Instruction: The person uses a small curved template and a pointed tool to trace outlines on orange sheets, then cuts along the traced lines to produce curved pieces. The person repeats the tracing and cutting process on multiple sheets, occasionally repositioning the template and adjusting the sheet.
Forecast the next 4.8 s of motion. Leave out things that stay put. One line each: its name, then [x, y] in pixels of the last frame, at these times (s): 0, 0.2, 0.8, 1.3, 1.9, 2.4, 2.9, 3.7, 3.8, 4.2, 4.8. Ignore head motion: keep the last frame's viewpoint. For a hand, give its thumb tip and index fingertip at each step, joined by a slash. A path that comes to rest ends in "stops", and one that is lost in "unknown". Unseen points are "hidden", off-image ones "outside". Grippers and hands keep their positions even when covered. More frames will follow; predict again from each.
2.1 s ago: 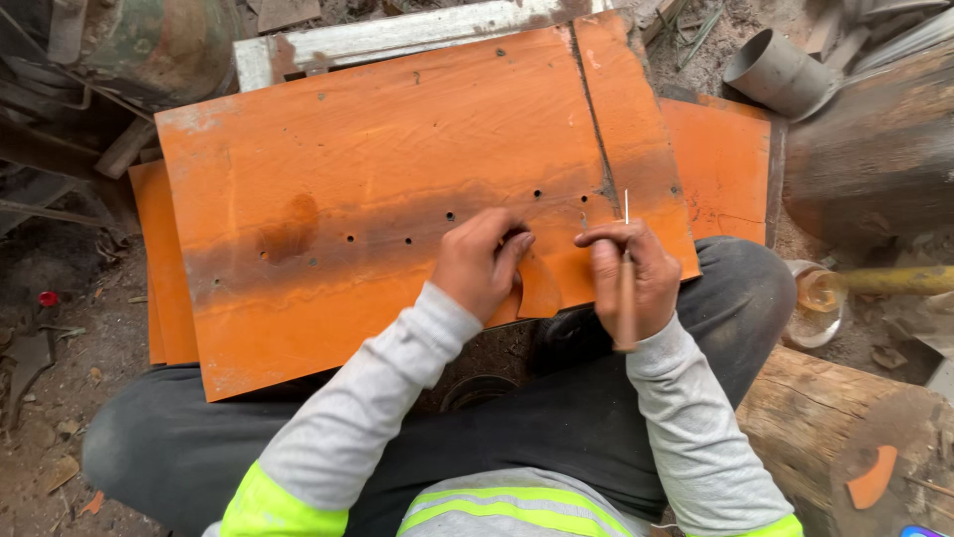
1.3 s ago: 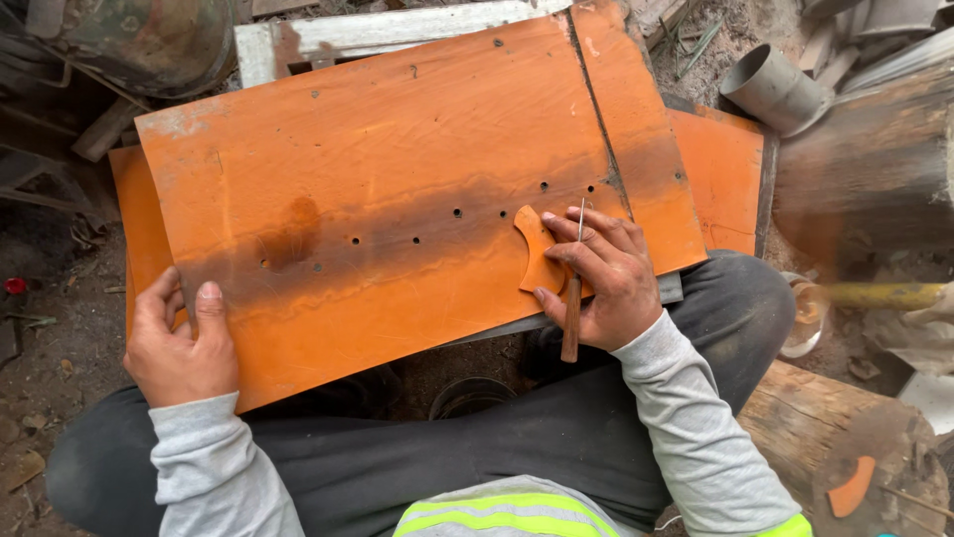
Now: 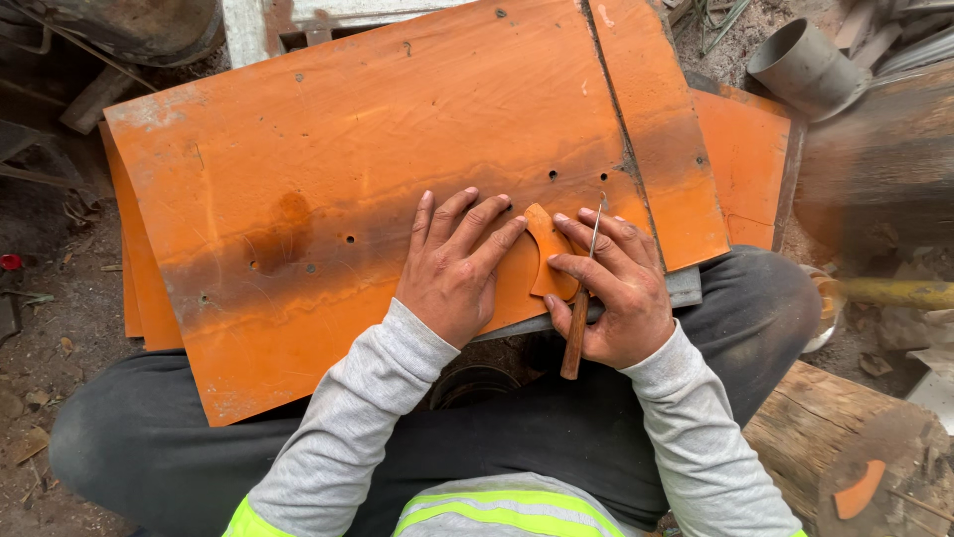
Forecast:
pointed scriber with wooden handle: [583, 294] [584, 293] [585, 293] [586, 295] [585, 296] [584, 296] [583, 297] [715, 243] [730, 236] [645, 227] [630, 212]
left hand: [484, 260]/[518, 217] [486, 260]/[518, 217] [472, 257]/[510, 208] [480, 267]/[523, 222] [484, 266]/[522, 223] [487, 265]/[518, 227] [498, 279]/[531, 240] [535, 296]/[538, 242] [541, 297]/[538, 241] [553, 299]/[542, 240] [553, 295]/[543, 239]
right hand: [552, 299]/[556, 263] [550, 299]/[554, 263] [550, 301]/[555, 263] [552, 302]/[556, 264] [550, 302]/[554, 266] [550, 301]/[555, 266] [551, 302]/[556, 267] [685, 213]/[650, 189] [677, 206]/[655, 201] [595, 214]/[585, 213] [584, 201]/[566, 202]

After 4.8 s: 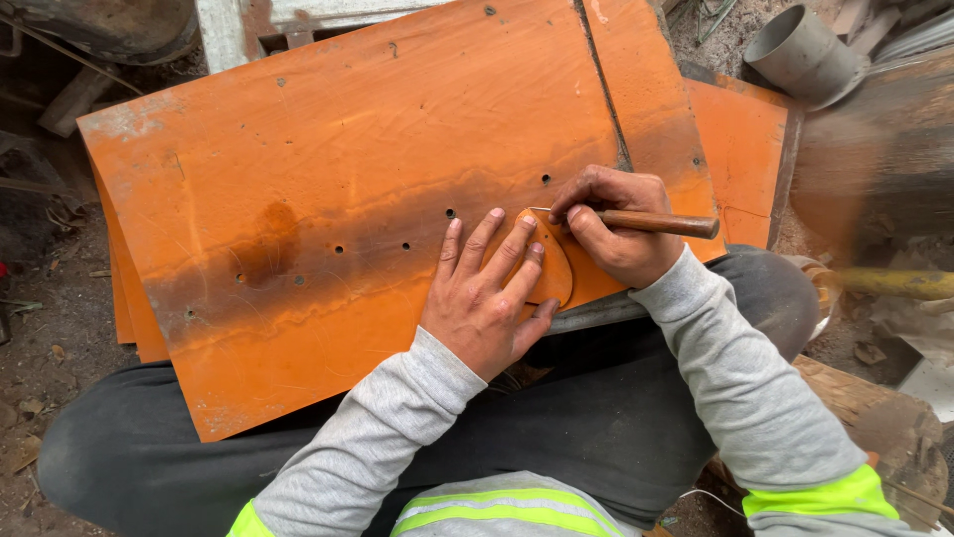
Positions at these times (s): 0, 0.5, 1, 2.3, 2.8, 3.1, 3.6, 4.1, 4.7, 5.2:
small curved orange template: [549, 258] [550, 261] [550, 262] [543, 264] [547, 267] [536, 250] [534, 245] [536, 243] [535, 243] [548, 263]
pointed scriber with wooden handle: [625, 219] [620, 245] [645, 347] [608, 349] [638, 357] [691, 265] [548, 138] [539, 151] [568, 139] [647, 149]
left hand: [547, 305]/[535, 248] [546, 306]/[534, 246] [549, 307]/[535, 248] [534, 296]/[543, 272] [524, 302]/[549, 268] [542, 297]/[545, 257] [556, 296]/[545, 275] [556, 295]/[555, 272] [553, 294]/[552, 271] [548, 309]/[546, 259]
right hand: [577, 209]/[559, 209] [583, 224]/[568, 227] [613, 315]/[596, 313] [561, 327]/[550, 323] [591, 340]/[588, 334] [620, 259]/[612, 249] [515, 185]/[524, 185] [510, 194]/[515, 195] [528, 174]/[536, 177] [588, 179]/[590, 183]

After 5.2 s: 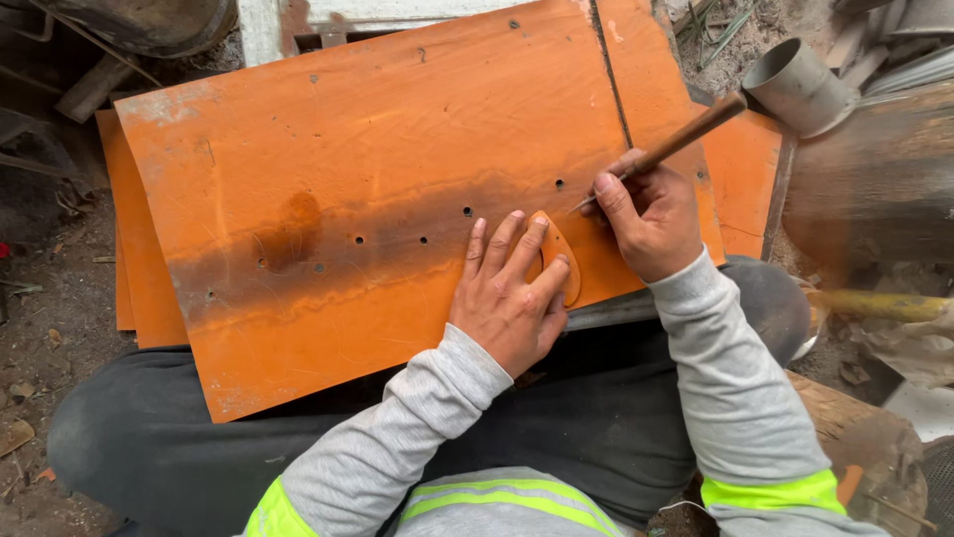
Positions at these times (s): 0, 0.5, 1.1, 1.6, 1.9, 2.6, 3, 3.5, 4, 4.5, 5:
small curved orange template: [559, 258] [550, 254] [545, 253] [544, 259] [556, 266] [405, 306] [403, 312] [464, 332] [590, 250] [584, 254] [576, 254]
pointed scriber with wooden handle: [656, 155] [587, 228] [575, 226] [565, 222] [709, 269] [625, 323] [652, 320] [725, 297] [681, 322] [624, 320] [618, 319]
left hand: [557, 302]/[558, 254] [562, 299]/[537, 217] [564, 305]/[529, 211] [558, 305]/[525, 210] [555, 301]/[557, 228] [429, 341]/[419, 306] [413, 330]/[396, 298] [439, 339]/[458, 320] [574, 219]/[595, 196] [527, 253]/[557, 223] [523, 255]/[563, 216]
right hand: [600, 181]/[602, 185] [553, 255]/[556, 253] [545, 259]/[552, 255] [539, 229]/[540, 221] [644, 246]/[639, 239] [600, 282]/[589, 277] [620, 282]/[604, 278] [697, 263]/[677, 260] [646, 280]/[638, 275] [592, 303]/[603, 276] [578, 310]/[592, 277]

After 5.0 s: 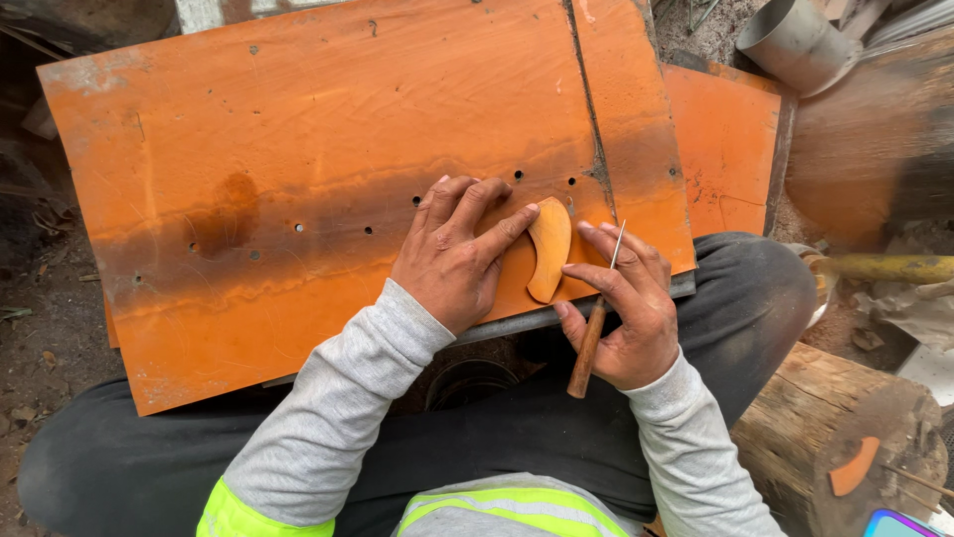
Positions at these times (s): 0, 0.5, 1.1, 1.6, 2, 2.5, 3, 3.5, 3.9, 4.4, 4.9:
small curved orange template: [552, 246] [557, 246] [558, 245] [560, 242] [561, 241] [559, 235] [559, 228] stops
pointed scriber with wooden handle: [598, 312] [593, 308] [590, 308] [592, 306] [591, 306] [587, 298] [587, 294] stops
left hand: [496, 250]/[534, 206] [493, 257]/[526, 221] [492, 258]/[526, 222] [492, 258]/[526, 222] [492, 257]/[529, 219] [494, 260]/[529, 215] [495, 253]/[528, 208] [498, 248]/[527, 200] [497, 242]/[527, 197] [486, 227]/[516, 184] [494, 247]/[534, 202]
right hand: [556, 304]/[569, 269] [554, 301]/[569, 271] [551, 301]/[566, 262] [557, 300]/[569, 261] [552, 299]/[564, 265] [553, 292]/[563, 259] [547, 282]/[562, 252] stops

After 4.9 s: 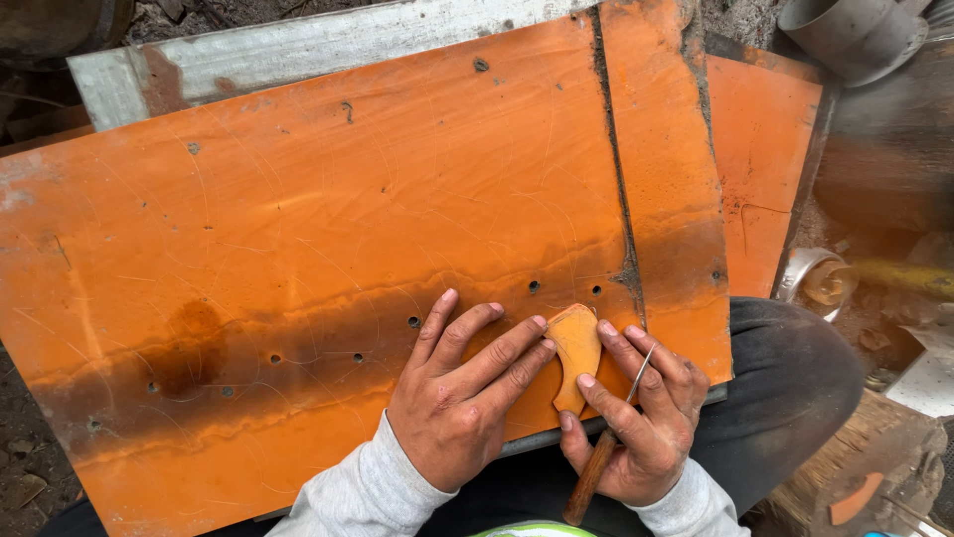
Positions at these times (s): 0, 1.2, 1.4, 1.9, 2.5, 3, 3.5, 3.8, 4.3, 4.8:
small curved orange template: [577, 355] [576, 356] [576, 355] [575, 359] [573, 358] [573, 360] [566, 371] [565, 363] stops
pointed scriber with wooden handle: [610, 437] [606, 440] [606, 440] [604, 441] [600, 433] [617, 445] [688, 378] [683, 335] [678, 326] [661, 361]
left hand: [498, 385]/[546, 340] [501, 389]/[544, 341] [499, 388]/[544, 341] [505, 385]/[542, 344] [461, 398]/[496, 356] [553, 414]/[569, 375] [551, 418]/[568, 376] stops
right hand: [564, 410]/[580, 380] [561, 414]/[576, 386] [559, 414]/[575, 386] [560, 417]/[575, 389] [560, 413]/[578, 391] [582, 430]/[587, 396] [641, 355]/[627, 345] [632, 321]/[614, 319] [624, 313]/[608, 316] [626, 337]/[604, 337]

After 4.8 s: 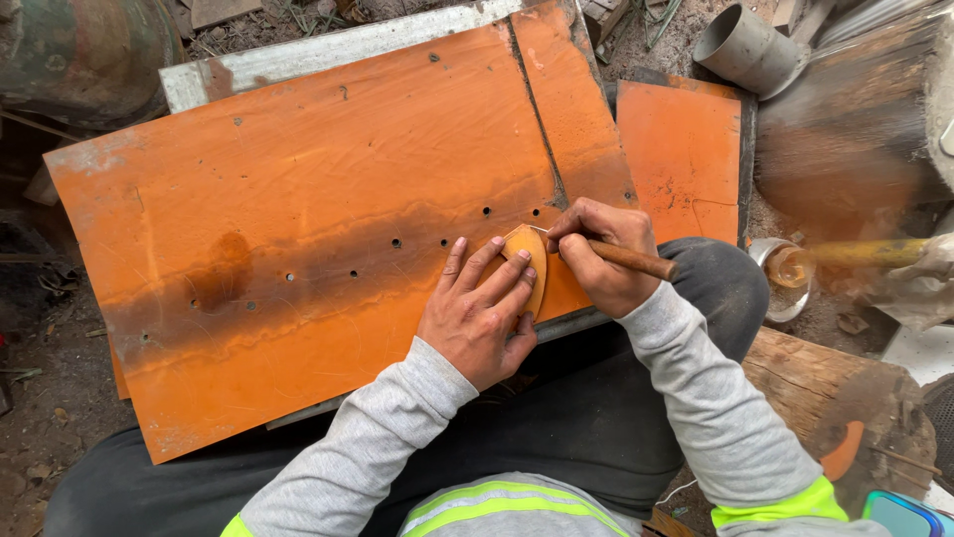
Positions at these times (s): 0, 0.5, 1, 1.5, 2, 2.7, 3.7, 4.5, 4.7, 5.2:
small curved orange template: [529, 267] [528, 270] [527, 272] [527, 273] [520, 259] [521, 259] [519, 281] [520, 285] [519, 285] [528, 275]
pointed scriber with wooden handle: [601, 249] [605, 284] [600, 372] [670, 300] [541, 177] [548, 173] [554, 248] [541, 237] [532, 239] [651, 309]
left hand: [520, 320]/[530, 275] [522, 323]/[529, 276] [524, 323]/[528, 276] [523, 324]/[526, 277] [530, 328]/[528, 283] [534, 326]/[530, 286] [527, 321]/[493, 248] [528, 327]/[491, 248] [529, 328]/[490, 250] [526, 324]/[532, 269]
right hand: [571, 234]/[555, 239] [575, 261]/[561, 258] [572, 338]/[558, 336] [617, 286]/[609, 285] [501, 200]/[514, 218] [510, 194]/[522, 211] [525, 276]/[529, 280] [518, 266]/[524, 265] [510, 261]/[515, 256] [603, 295]/[590, 289]

